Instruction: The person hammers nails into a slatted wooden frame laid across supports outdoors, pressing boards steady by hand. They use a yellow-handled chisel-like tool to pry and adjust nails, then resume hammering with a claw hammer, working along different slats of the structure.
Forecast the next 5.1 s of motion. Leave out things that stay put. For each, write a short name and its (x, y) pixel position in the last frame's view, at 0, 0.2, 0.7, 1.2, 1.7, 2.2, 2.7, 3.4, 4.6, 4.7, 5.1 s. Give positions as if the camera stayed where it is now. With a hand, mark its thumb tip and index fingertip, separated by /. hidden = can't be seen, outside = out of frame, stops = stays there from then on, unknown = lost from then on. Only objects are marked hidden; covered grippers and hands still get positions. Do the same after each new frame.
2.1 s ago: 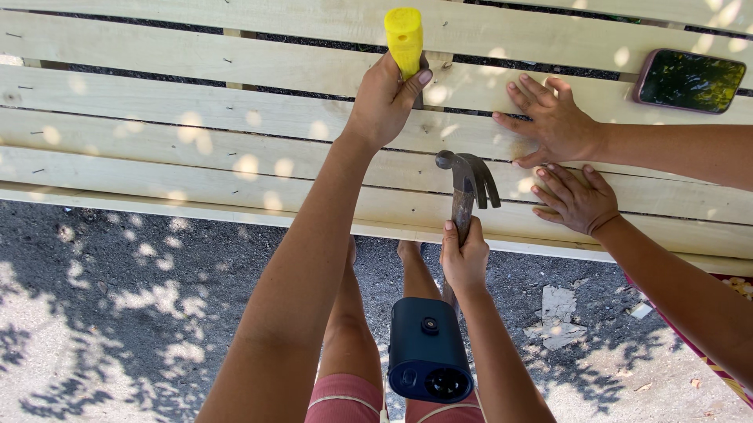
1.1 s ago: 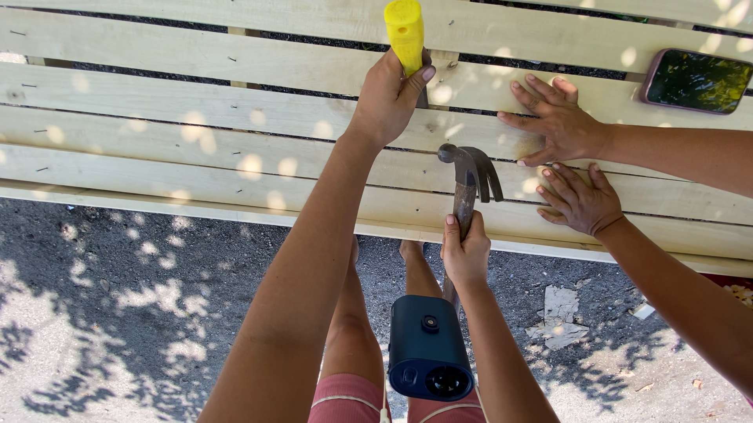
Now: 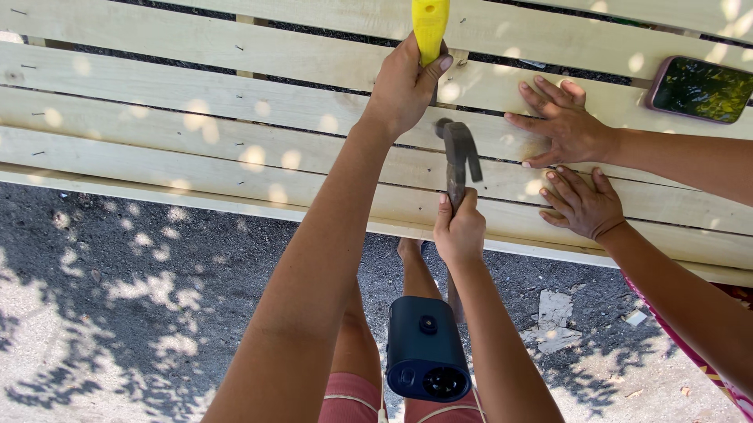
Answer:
yellow-handled chisel: (429, 45) (434, 42) (423, 50) (399, 17) outside (421, 2) (407, 9) (410, 3) outside stops
claw hammer: (456, 190) (467, 183) (476, 195) (481, 205) (505, 177) (501, 155) (481, 136) (482, 149) stops
left hand: (448, 59)/(439, 56) (452, 59)/(443, 54) (442, 63)/(434, 64) (426, 25)/(424, 20) outside (448, 8)/(439, 10) (431, 7)/(426, 20) (434, 1)/(433, 15) (444, 1)/(435, 16) stops
right hand: (445, 193)/(456, 192) (451, 188)/(461, 191) (462, 202)/(464, 209) (465, 217)/(462, 223) (486, 187)/(486, 194) (484, 154)/(485, 165) (472, 125)/(472, 145) (467, 145)/(470, 161) stops

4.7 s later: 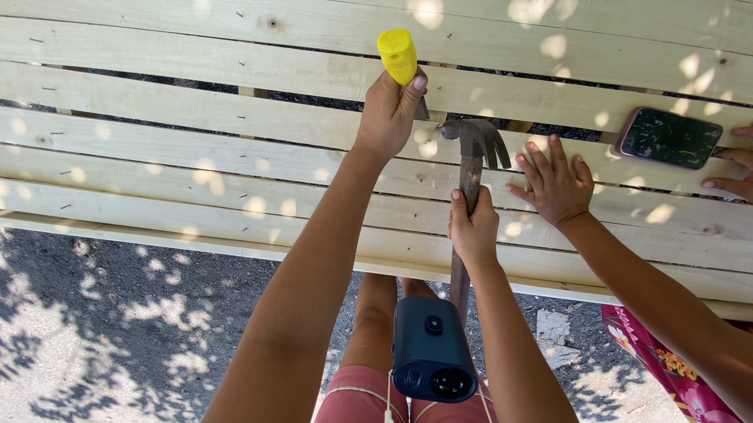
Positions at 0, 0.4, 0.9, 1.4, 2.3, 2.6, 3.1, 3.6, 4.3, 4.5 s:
right hand: (455, 190)/(458, 202) (454, 188)/(457, 201) (551, 154)/(524, 150) (585, 145)/(542, 129) stops

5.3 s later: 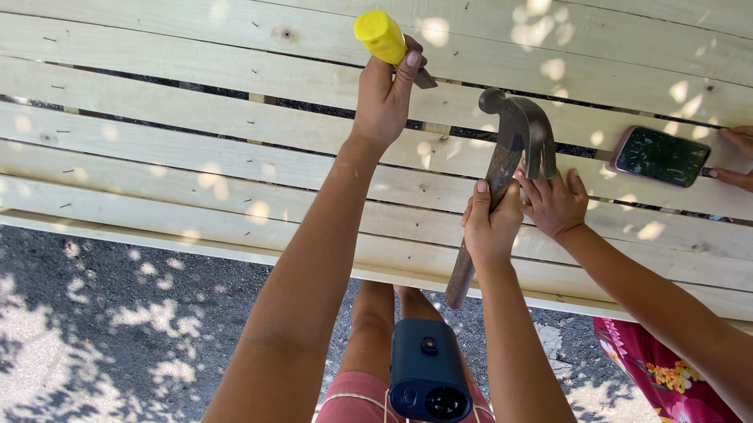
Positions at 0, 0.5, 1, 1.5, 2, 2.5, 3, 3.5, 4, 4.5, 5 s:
yellow-handled chisel: (393, 49) (425, 51) (437, 21) (435, 16) (442, 15) (442, 19) (432, 20) (421, 24) (419, 22) (425, 25) (418, 27)
claw hammer: (499, 176) (507, 162) (499, 140) (496, 135) (498, 140) (507, 96) outside (541, 19) stops
left hand: (415, 51)/(420, 54) (447, 60)/(441, 64) (455, 29)/(447, 38) (454, 18)/(442, 30) (459, 22)/(446, 29) (459, 25)/(445, 32) (450, 27)/(440, 31) (441, 31)/(433, 41) (439, 27)/(433, 38) (445, 31)/(439, 40) (438, 34)/(433, 43)
right hand: (517, 175)/(507, 169) (481, 175)/(482, 186) (476, 156)/(478, 170) (474, 152)/(477, 164) (474, 152)/(479, 165) (485, 121)/(501, 112) (475, 48)/(500, 10) (444, 137)/(471, 99) (449, 132)/(470, 102) (453, 128)/(472, 105) (456, 128)/(472, 107)

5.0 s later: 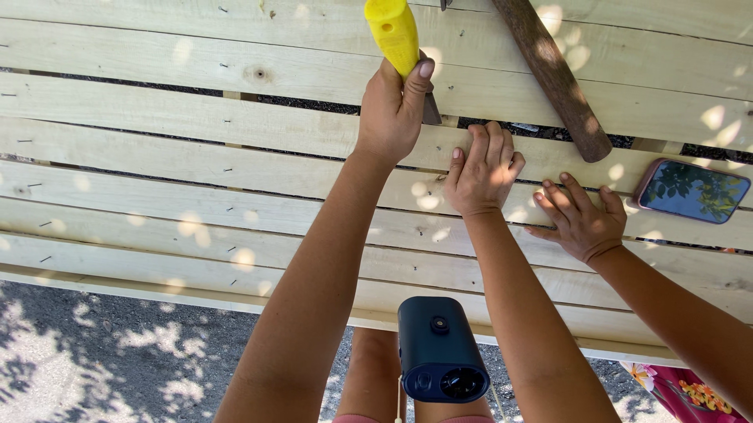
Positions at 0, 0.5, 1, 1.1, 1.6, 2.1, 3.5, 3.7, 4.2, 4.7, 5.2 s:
yellow-handled chisel: (404, 59) (334, 45) (324, 62) (319, 44) stops
claw hammer: (548, 68) (548, 68) (548, 68) (548, 68) (548, 68) (548, 68) (478, 220) (469, 213) (475, 206) (491, 202) (516, 206)
left hand: (428, 63)/(425, 69) (327, 41)/(354, 47) (307, 67)/(329, 98) (355, 100)/(357, 119) (412, 148)/(411, 122) (410, 144)/(410, 120) (410, 143)/(410, 119) (411, 142)/(411, 118) (413, 139)/(413, 115) (412, 140)/(412, 115) (402, 144)/(408, 113)
right hand: (456, 152)/(473, 129) (458, 154)/(472, 130) (458, 154)/(473, 131) (458, 154)/(472, 131) (459, 155)/(473, 132) (514, 108)/(527, 80) (604, 192)/(565, 177) (605, 193)/(566, 177) (609, 191)/(570, 176) (610, 192)/(569, 176) (599, 184)/(553, 172)

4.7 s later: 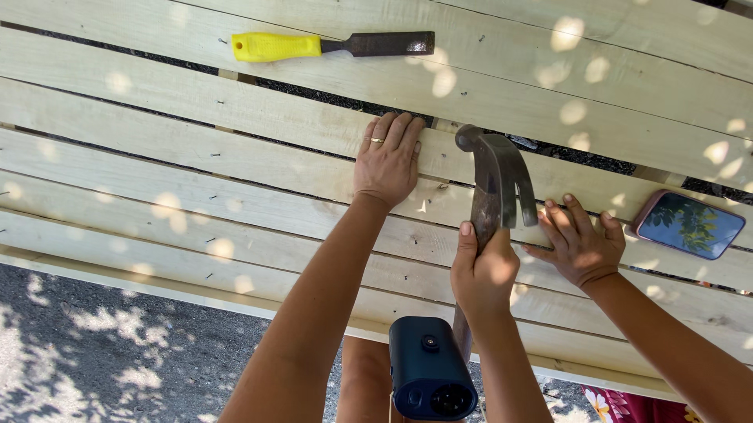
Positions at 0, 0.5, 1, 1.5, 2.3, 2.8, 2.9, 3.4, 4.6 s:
claw hammer: (488, 216) (515, 223) (572, 77) (580, 61) (604, 59) stops
left hand: (416, 144)/(419, 118) (406, 148)/(416, 116) (392, 61)/(392, 31) (391, 5)/outside (423, 128)/(429, 86) (428, 114)/(429, 84) (429, 112)/(433, 82) (431, 108)/(432, 83) (440, 115)/(439, 88)
right hand: (606, 218)/(568, 198) (598, 210)/(555, 192) (544, 80)/(559, 84) (538, 43)/(573, 18) (487, 140)/(500, 98) (484, 133)/(497, 99) stops

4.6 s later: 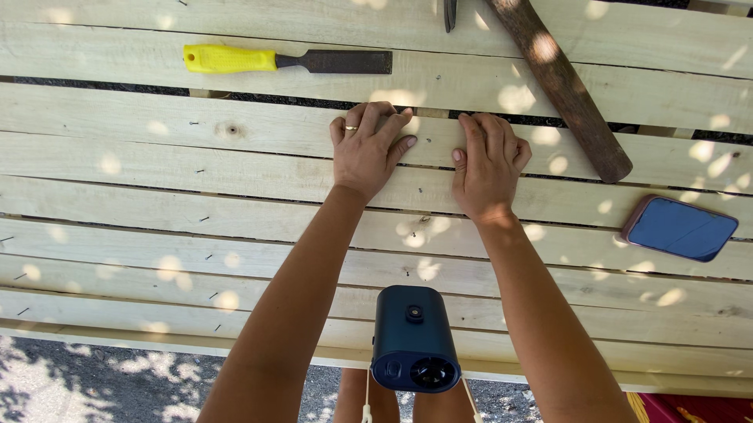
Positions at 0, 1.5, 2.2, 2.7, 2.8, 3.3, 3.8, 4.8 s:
claw hammer: (555, 71) (530, 191) (487, 214) (465, 209) (462, 204) (514, 184) (487, 173) (478, 262)
left hand: (413, 141)/(408, 116) (411, 125)/(406, 79) (409, 119)/(409, 73) (408, 117)/(408, 71) (407, 117)/(409, 71) (379, 152)/(376, 112) (385, 181)/(383, 144) (381, 220)/(367, 180)
right hand: (458, 148)/(463, 119) (501, 210)/(500, 207) (461, 239)/(471, 239) (451, 227)/(463, 233) (450, 218)/(460, 228) (488, 198)/(489, 210) (467, 187)/(472, 199) (463, 272)/(469, 277)

